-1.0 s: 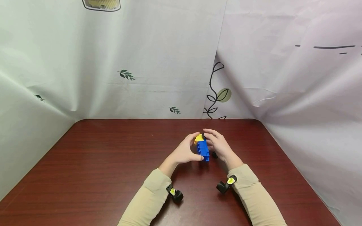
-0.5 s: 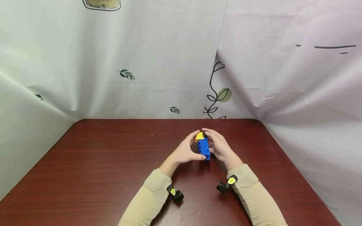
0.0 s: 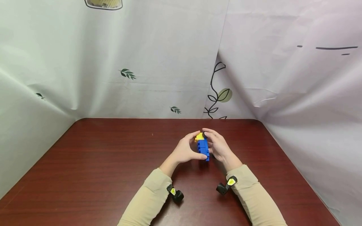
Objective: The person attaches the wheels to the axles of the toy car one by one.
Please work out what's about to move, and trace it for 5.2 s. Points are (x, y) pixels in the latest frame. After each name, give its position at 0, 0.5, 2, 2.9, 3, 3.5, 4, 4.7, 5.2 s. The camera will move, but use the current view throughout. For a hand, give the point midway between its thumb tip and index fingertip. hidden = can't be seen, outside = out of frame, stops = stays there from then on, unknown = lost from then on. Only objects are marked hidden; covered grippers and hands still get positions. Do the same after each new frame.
black toy wheel: (216, 154) (216, 154) (216, 154) (216, 154) (216, 154) (216, 154) (216, 153) (215, 151) (210, 141)
right hand: (202, 131) (202, 131) (203, 133) (211, 146) (211, 147) (213, 151) (213, 155) (212, 152) (207, 143)

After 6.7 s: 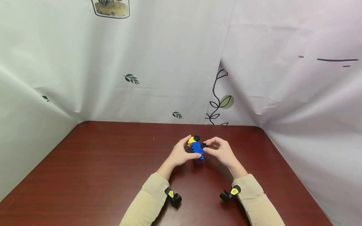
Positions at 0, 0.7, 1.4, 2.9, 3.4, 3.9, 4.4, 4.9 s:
right hand: (203, 148) (199, 148) (199, 148) (199, 141) (198, 141) (198, 141) (200, 140) (198, 138)

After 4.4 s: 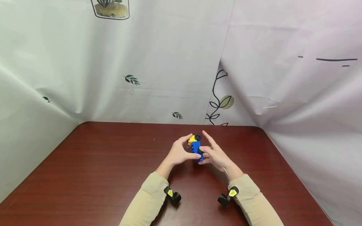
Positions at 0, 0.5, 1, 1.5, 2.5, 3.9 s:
blue and yellow toy car: (196, 147) (194, 143) (193, 141) (191, 140) (192, 138) (192, 141)
black toy wheel: (197, 137) (195, 134) (193, 133) (191, 131) (188, 144) (184, 146)
black toy wheel: (201, 151) (199, 146) (198, 143) (196, 141) (198, 143) (197, 146)
left hand: (194, 145) (192, 141) (190, 139) (188, 138) (184, 141) (184, 144)

